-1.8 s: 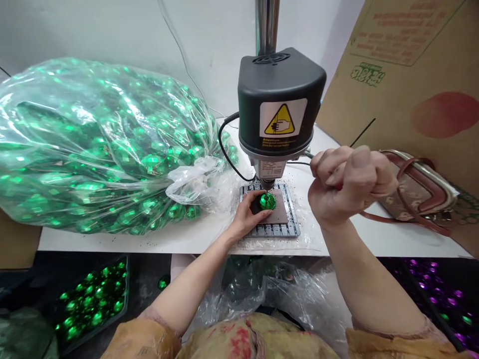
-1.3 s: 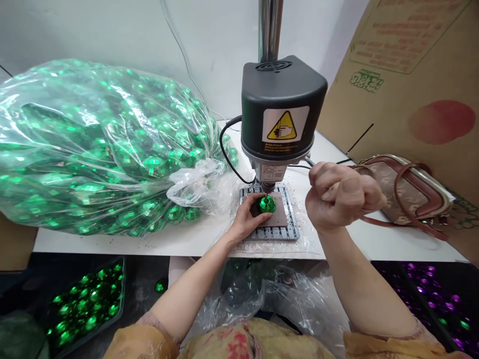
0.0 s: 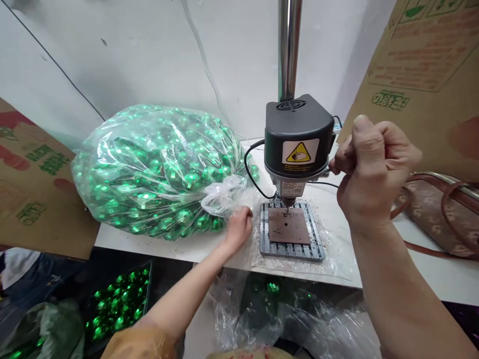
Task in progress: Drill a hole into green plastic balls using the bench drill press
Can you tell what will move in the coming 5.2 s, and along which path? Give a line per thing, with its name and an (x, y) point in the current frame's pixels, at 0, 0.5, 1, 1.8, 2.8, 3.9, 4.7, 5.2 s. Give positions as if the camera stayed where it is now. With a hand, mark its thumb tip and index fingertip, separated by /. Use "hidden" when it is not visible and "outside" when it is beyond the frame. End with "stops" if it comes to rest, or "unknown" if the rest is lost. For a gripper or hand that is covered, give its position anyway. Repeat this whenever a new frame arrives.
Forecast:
drill press feed lever: (338, 165) (338, 165) (340, 167) (342, 168) (335, 181) (338, 179) stops
green faceted plastic ball: hidden hidden (270, 223) (283, 216) (289, 219) (286, 221) hidden hidden
left hand: (254, 215)/(255, 218) (258, 190)/(254, 184) (275, 223)/(262, 213) (287, 219)/(282, 207) (295, 226)/(288, 209) (295, 224)/(284, 211) (267, 332)/(275, 298) unknown
right hand: (360, 121)/(360, 157) (357, 123)/(355, 157) (363, 121)/(362, 156) (363, 119)/(364, 154) (365, 180)/(361, 206) (367, 151)/(361, 185) (372, 142)/(363, 165) (376, 145)/(361, 166)

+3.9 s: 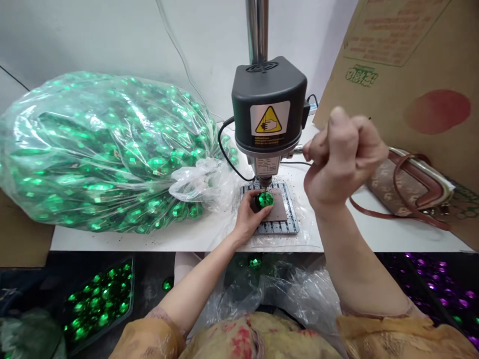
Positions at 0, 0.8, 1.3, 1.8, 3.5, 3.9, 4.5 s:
left hand: (272, 204)/(262, 192) (250, 301)/(256, 272) unknown
right hand: (337, 117)/(331, 157) (344, 101)/(333, 135) (347, 105)/(332, 136) (346, 113)/(336, 142) (335, 115)/(327, 146) stops

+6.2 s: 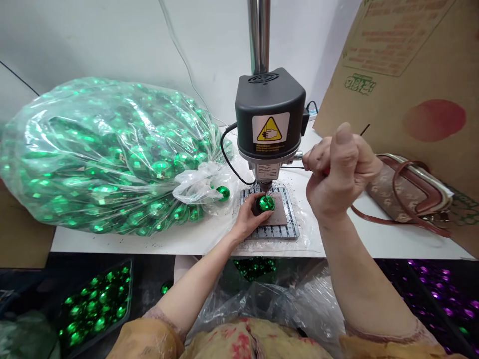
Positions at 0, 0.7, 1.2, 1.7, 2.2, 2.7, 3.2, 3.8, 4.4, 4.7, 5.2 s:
drill press feed lever: (308, 158) (305, 165) (305, 167) (310, 154) (307, 155) (309, 156) (310, 154) (313, 155) (311, 154) (310, 159) (306, 163)
green faceted plastic ball: (266, 203) (267, 204) (267, 204) (268, 269) hidden hidden hidden hidden hidden hidden hidden
green faceted plastic ball: (222, 193) (222, 193) (222, 193) (222, 193) (222, 191) (225, 194) (247, 206) (262, 200) (268, 204) stops
left hand: (273, 211)/(265, 195) (273, 212)/(265, 195) (273, 211)/(266, 195) (270, 284)/(276, 270) (227, 200)/(231, 189) (232, 200)/(233, 189) (247, 201)/(244, 191) (265, 204)/(258, 192) (274, 211)/(267, 194) stops
right hand: (345, 132)/(328, 171) (324, 170)/(329, 195) (324, 174)/(325, 199) (338, 104)/(330, 141) (339, 106)/(331, 146) (339, 109)/(331, 145) (339, 111)/(331, 145) (340, 113)/(331, 146) (339, 113)/(331, 146) (341, 126)/(331, 161) (329, 158)/(329, 186)

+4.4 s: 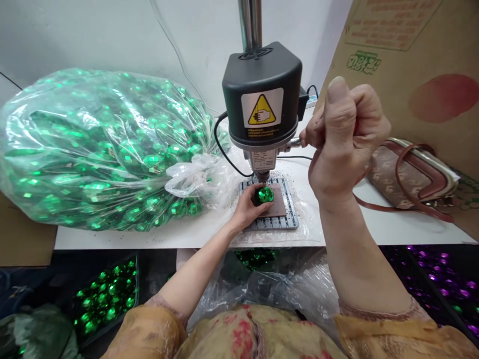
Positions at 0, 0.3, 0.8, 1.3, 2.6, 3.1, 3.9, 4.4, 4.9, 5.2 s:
drill press feed lever: (308, 138) (306, 143) (302, 149) (301, 152) (304, 137) (305, 134) (305, 137) (305, 138) stops
green faceted plastic ball: hidden hidden hidden hidden hidden hidden hidden (230, 186) (245, 199) (250, 195)
left hand: (272, 202)/(265, 186) (272, 203)/(263, 187) (273, 203)/(263, 187) (272, 203)/(263, 187) (229, 187)/(229, 184) unknown
right hand: (339, 87)/(329, 128) (341, 101)/(330, 144) (327, 140)/(328, 173) (321, 159)/(325, 184) (339, 76)/(329, 126) (335, 80)/(324, 127) (338, 85)/(325, 129) (339, 89)/(326, 134) stops

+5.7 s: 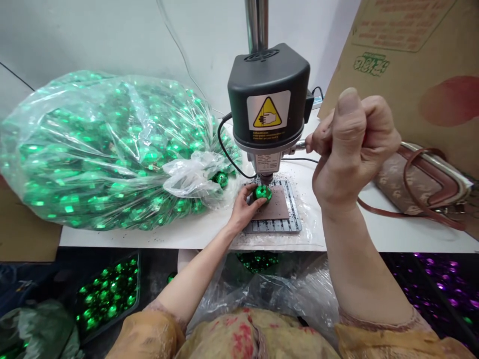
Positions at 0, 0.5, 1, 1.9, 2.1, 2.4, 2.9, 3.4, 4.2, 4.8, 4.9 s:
drill press feed lever: (314, 144) (313, 143) (311, 151) (308, 156) (308, 158) (313, 141) (311, 141) (312, 142) (315, 143) stops
green faceted plastic ball: (263, 193) (268, 197) (268, 198) (268, 197) (269, 197) (264, 207) hidden hidden hidden hidden hidden
green faceted plastic ball: (221, 179) (221, 179) (221, 179) (221, 179) (221, 179) (221, 179) (221, 179) (231, 179) (264, 193) (269, 198) (269, 197)
left hand: (266, 197)/(258, 186) (275, 205)/(265, 189) (276, 206)/(265, 189) (276, 206)/(265, 189) (276, 206)/(265, 189) (274, 216)/(264, 200) (246, 230)/(255, 224) (239, 182)/(232, 173) (263, 193)/(258, 183) (273, 202)/(266, 189) (274, 202)/(266, 189)
right hand: (352, 97)/(334, 139) (347, 97)/(334, 138) (350, 129)/(333, 166) (326, 171)/(325, 192) (331, 161)/(331, 190) (342, 80)/(336, 131) (352, 82)/(333, 129) (350, 85)/(336, 132) (348, 94)/(334, 136) (348, 97)/(338, 140) (348, 104)/(338, 147)

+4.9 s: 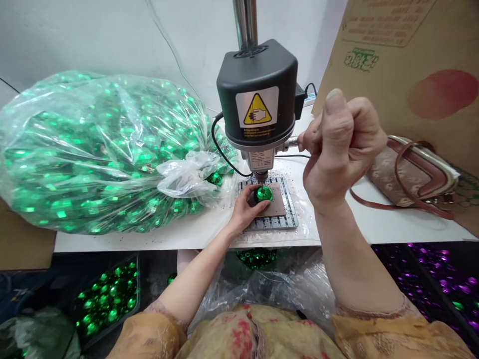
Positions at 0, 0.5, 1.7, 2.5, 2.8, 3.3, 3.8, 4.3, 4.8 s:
drill press feed lever: (305, 142) (302, 149) (305, 138) (303, 137) (304, 138) (305, 139) (306, 139) (303, 145) (299, 149)
green faceted plastic ball: (264, 194) (263, 194) (258, 202) hidden hidden hidden hidden hidden hidden
green faceted plastic ball: (215, 179) (215, 179) (215, 179) (227, 186) (232, 188) (253, 192) (263, 195) stops
left hand: (270, 199)/(262, 187) (270, 201)/(262, 187) (267, 206)/(256, 194) (233, 170)/(228, 168) (235, 184)/(229, 176) (257, 192)/(248, 182) (269, 202)/(260, 186) stops
right hand: (335, 99)/(329, 142) (328, 140)/(329, 172) (331, 79)/(330, 129) (334, 84)/(327, 128) (336, 84)/(327, 129) (335, 89)/(324, 129) (334, 93)/(327, 134) (325, 131)/(327, 165) (318, 151)/(324, 180)

